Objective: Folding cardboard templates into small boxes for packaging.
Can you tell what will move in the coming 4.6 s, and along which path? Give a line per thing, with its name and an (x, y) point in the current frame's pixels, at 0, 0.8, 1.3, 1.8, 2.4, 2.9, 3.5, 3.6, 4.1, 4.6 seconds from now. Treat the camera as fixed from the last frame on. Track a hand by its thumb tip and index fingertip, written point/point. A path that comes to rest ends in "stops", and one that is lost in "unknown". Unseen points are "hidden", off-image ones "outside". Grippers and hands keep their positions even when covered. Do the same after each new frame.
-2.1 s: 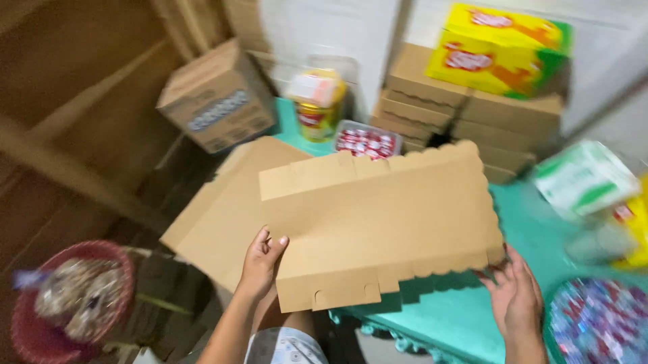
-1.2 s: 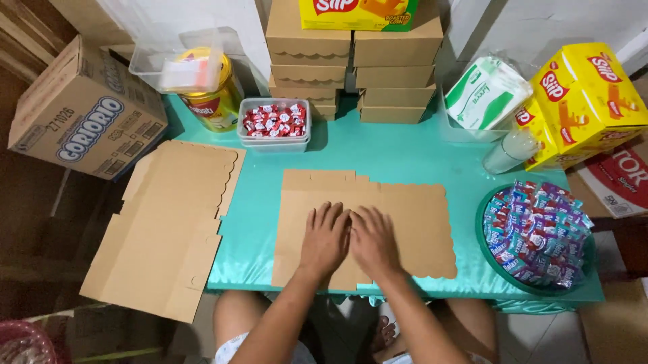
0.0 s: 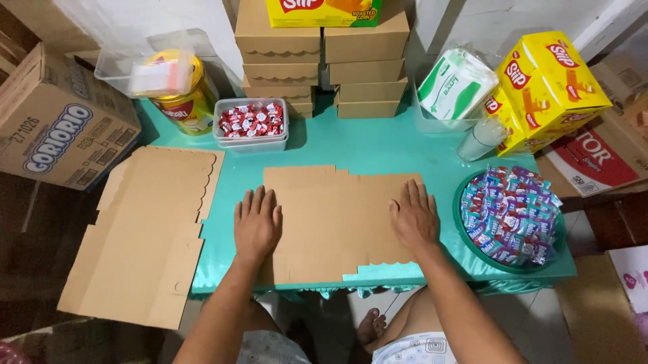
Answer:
flat brown cardboard box template: (342, 222) (347, 226) (343, 249) (348, 276) (350, 214) (351, 216) (345, 216) (343, 216) (355, 213) (349, 214)
left hand: (279, 207)/(272, 190) (284, 294)/(282, 260) (261, 309)/(271, 292) (227, 281)/(228, 279) (270, 183)/(255, 167) (326, 200)/(321, 179) (294, 205)/(289, 187) (289, 207)/(286, 192) (278, 278)/(276, 244) (270, 267)/(275, 254)
right hand: (393, 201)/(406, 185) (397, 271)/(404, 252) (431, 292)/(422, 280) (492, 271)/(496, 255) (412, 171)/(418, 149) (334, 197)/(336, 181) (396, 190)/(402, 177) (394, 191)/(400, 178) (304, 270)/(302, 249) (287, 268)/(283, 257)

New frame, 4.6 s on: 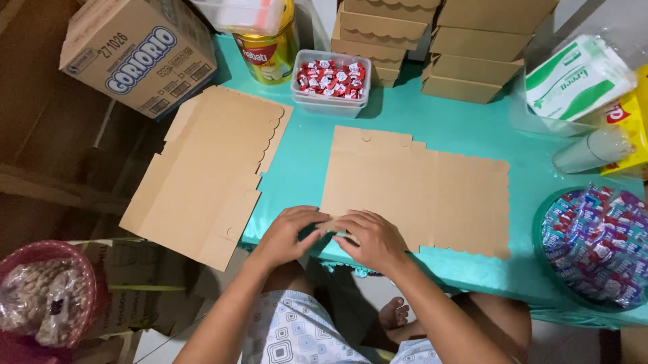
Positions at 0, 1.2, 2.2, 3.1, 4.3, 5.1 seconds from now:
flat brown cardboard box template: (415, 196) (415, 197) (414, 195) (418, 194) (416, 192) (394, 199)
left hand: (322, 231)/(328, 219) (329, 191)/(333, 188) (349, 248)/(360, 221) (357, 198)/(358, 183) (349, 198)/(351, 183) (348, 233)/(345, 234)
right hand: (338, 237)/(336, 224) (336, 208)/(330, 203) (391, 250)/(392, 233) (399, 208)/(402, 199) (396, 208)/(404, 193) (400, 254)/(403, 234)

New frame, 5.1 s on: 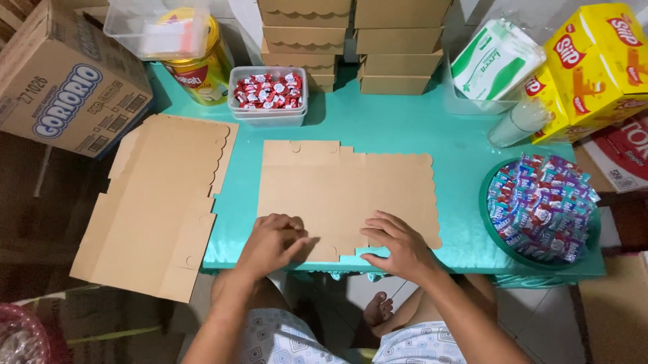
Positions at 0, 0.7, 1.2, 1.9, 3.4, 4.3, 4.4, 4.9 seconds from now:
left hand: (307, 241)/(305, 242) (339, 225)/(341, 213) (339, 226)/(339, 211) (338, 225)/(338, 206) (372, 231)/(372, 219) (365, 221)/(370, 215) (366, 221)/(372, 214) (388, 229)/(386, 220)
right hand: (363, 253)/(362, 233) (364, 223)/(364, 222) (356, 224)/(350, 219) (362, 224)/(367, 212) (416, 220)/(416, 216) (368, 221)/(370, 219) (373, 224)/(376, 216) (419, 244)/(422, 229)

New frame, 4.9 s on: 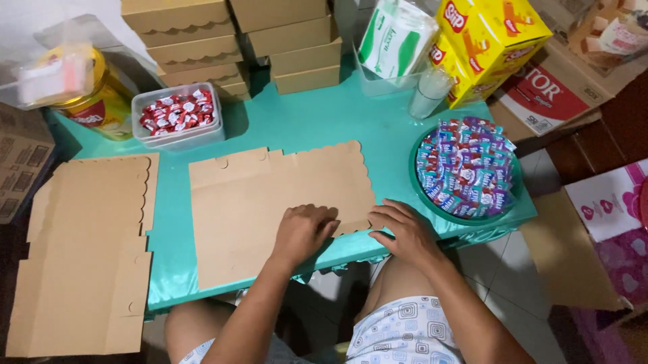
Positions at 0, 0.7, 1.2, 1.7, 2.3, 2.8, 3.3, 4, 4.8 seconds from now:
left hand: (334, 224)/(332, 217) (366, 221)/(359, 214) (367, 221)/(359, 214) (364, 222)/(358, 216) (301, 208)/(307, 203) (198, 183)/(193, 178) (202, 183)/(201, 175) (201, 179)/(209, 178) (204, 210)/(197, 203)
right hand: (370, 232)/(371, 217) (377, 207)/(376, 199) (369, 208)/(368, 206) (370, 219)/(374, 209) (353, 217)/(352, 212) (228, 186)/(235, 168) (225, 176)/(232, 159) (225, 180)/(226, 162) (227, 193)/(224, 190)

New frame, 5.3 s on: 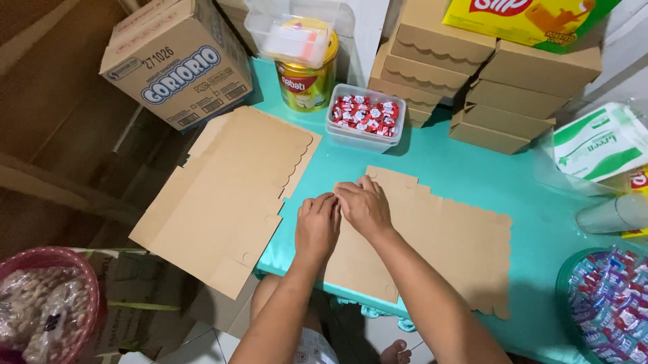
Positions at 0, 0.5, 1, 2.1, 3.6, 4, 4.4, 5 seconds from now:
left hand: (339, 205)/(337, 199) (341, 205)/(335, 202) (361, 205)/(359, 197) (361, 191)/(362, 201) (351, 205)/(364, 203) (370, 206)/(371, 189) (366, 208)/(372, 192) (408, 209)/(406, 191)
right hand: (340, 195)/(337, 194) (371, 212)/(362, 208) (407, 195)/(412, 183) (412, 218)/(406, 216) (410, 209)/(419, 211) (407, 209)/(409, 199) (438, 208)/(437, 200) (425, 209)/(435, 194)

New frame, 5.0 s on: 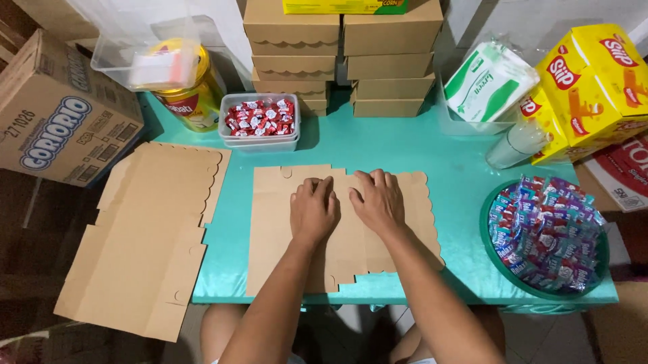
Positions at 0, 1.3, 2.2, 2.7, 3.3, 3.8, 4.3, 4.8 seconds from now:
left hand: (333, 196)/(330, 179) (324, 201)/(334, 195) (333, 201)/(339, 186) (348, 200)/(354, 189) (361, 190)/(360, 171) (364, 199)/(368, 197) (362, 203)/(365, 194) (354, 204)/(357, 200)
right hand: (352, 190)/(358, 174) (339, 202)/(337, 200) (354, 197)/(356, 184) (394, 186)/(395, 172) (408, 182)/(405, 167) (413, 195)/(407, 190) (383, 201)/(375, 195) (388, 198)/(383, 191)

